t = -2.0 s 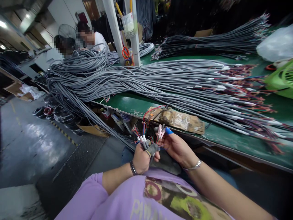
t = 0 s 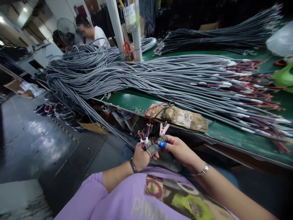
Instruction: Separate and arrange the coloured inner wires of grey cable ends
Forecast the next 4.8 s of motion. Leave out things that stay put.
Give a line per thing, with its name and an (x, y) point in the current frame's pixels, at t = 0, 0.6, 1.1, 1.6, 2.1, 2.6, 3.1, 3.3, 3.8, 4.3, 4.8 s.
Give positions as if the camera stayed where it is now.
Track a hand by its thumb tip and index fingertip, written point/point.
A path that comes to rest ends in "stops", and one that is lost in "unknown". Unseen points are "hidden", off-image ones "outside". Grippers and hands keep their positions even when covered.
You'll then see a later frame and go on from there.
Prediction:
left hand: (159, 144)/(157, 154) (159, 140)/(159, 147) (164, 138)/(162, 147) (159, 143)/(158, 152) (161, 144)/(159, 156) (161, 138)/(161, 148) (161, 140)/(161, 147) (160, 142)/(158, 152) (156, 142)/(156, 151) (161, 145)/(157, 154) (155, 139)/(155, 150)
right hand: (158, 143)/(160, 146) (169, 126)/(163, 133) (168, 122)/(157, 127) (165, 136)/(163, 141) (162, 137)/(165, 141) (169, 125)/(161, 134) (171, 127)/(160, 135) (165, 142)/(164, 145) (163, 138)/(161, 138) (156, 142)/(159, 146) (156, 142)/(159, 144)

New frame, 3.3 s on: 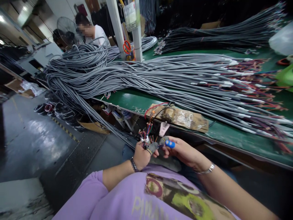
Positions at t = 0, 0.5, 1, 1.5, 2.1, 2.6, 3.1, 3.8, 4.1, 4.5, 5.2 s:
left hand: (159, 142)/(157, 152) (155, 143)/(155, 151) (160, 145)/(157, 154) (154, 139)/(155, 150) (157, 142)/(156, 153) (156, 143)/(155, 153) (156, 143)/(155, 152) (163, 136)/(164, 147) stops
right hand: (165, 142)/(163, 146) (163, 138)/(161, 138) (155, 142)/(158, 147) (156, 142)/(159, 145) (157, 141)/(163, 146) (158, 140)/(159, 146) (162, 136)/(165, 140) (168, 124)/(154, 132) (168, 123)/(157, 132) (168, 123)/(156, 132) unknown

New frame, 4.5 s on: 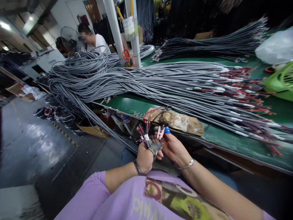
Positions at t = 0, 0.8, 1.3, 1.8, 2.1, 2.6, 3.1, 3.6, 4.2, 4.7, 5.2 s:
bunch of grey cables with coloured wire ends: (147, 141) (146, 141) (142, 144) (144, 142) (146, 143) (141, 147) (142, 148) (145, 146) (139, 143) (157, 156) (153, 152)
left hand: (160, 139)/(161, 150) (160, 140)/(160, 150) (154, 142)/(156, 151) (155, 140)/(156, 150) (158, 141)/(158, 151) (153, 146)/(155, 149) (157, 147)/(158, 145) (160, 146)/(161, 146) (150, 141)/(155, 145) (169, 169)/(164, 167) (163, 158)/(155, 168)

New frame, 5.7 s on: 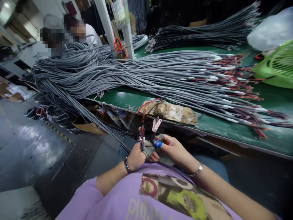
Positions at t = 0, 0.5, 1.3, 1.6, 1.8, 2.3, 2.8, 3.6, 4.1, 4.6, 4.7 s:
bunch of grey cables with coloured wire ends: (142, 144) (142, 142) (139, 139) (141, 142) (141, 142) (142, 142) (140, 141) (138, 138) (143, 130) (142, 132) (142, 136)
left hand: (156, 147)/(155, 153) (156, 145)/(153, 152) (152, 141)/(151, 149) (155, 144)/(153, 153) (155, 145)/(153, 153) (157, 147)/(153, 156) (154, 142)/(151, 152) (153, 143)/(150, 150) (155, 138)/(153, 142) (155, 140)/(152, 145) (156, 142)/(153, 148)
right hand: (154, 143)/(155, 144) (151, 141)/(155, 144) (151, 139)/(150, 139) (150, 140)/(149, 136) (150, 139)/(150, 136) (151, 141)/(150, 137) (152, 139)/(153, 136) (163, 124)/(159, 130) (157, 119)/(153, 125) stops

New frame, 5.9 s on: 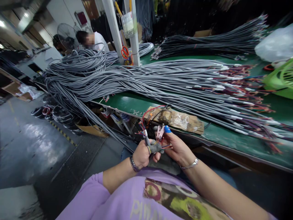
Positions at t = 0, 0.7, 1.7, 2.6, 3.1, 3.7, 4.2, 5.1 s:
bunch of grey cables with coloured wire ends: (147, 140) (145, 141) (143, 141) (144, 142) (153, 151) (151, 150) (141, 145) (143, 146)
left hand: (161, 144)/(160, 151) (160, 143)/(159, 150) (158, 142)/(156, 149) (159, 144)/(157, 151) (169, 159)/(162, 167) (167, 158)/(161, 162) (154, 145)/(153, 151) (157, 148)/(156, 155)
right hand: (164, 126)/(159, 131) (164, 125)/(159, 132) (163, 128)/(158, 133) (166, 128)/(158, 135) (155, 150)/(157, 152) (155, 149)/(159, 151) (156, 144)/(159, 148) (157, 146)/(159, 148)

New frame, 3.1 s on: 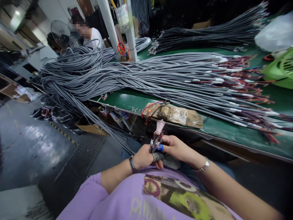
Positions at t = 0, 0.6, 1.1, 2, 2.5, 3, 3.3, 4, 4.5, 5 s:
bunch of grey cables with coloured wire ends: (152, 147) (150, 146) (140, 142) (142, 142) (138, 140) (143, 137) (145, 136) (142, 141) (144, 137) (143, 137)
left hand: (168, 154)/(162, 162) (166, 153)/(161, 157) (153, 141)/(152, 147) (156, 143)/(156, 151) (153, 141)/(154, 148) (158, 138)/(160, 146) (160, 138)/(160, 145) (156, 141)/(157, 148) (159, 137)/(159, 144) (158, 137)/(158, 144)
right hand: (155, 146)/(156, 148) (155, 145)/(158, 147) (155, 140)/(158, 144) (156, 142)/(159, 144) (167, 125)/(162, 133) (163, 124)/(161, 132) (163, 122)/(155, 129) (162, 125)/(159, 129) (163, 121)/(156, 127) (163, 120)/(155, 125)

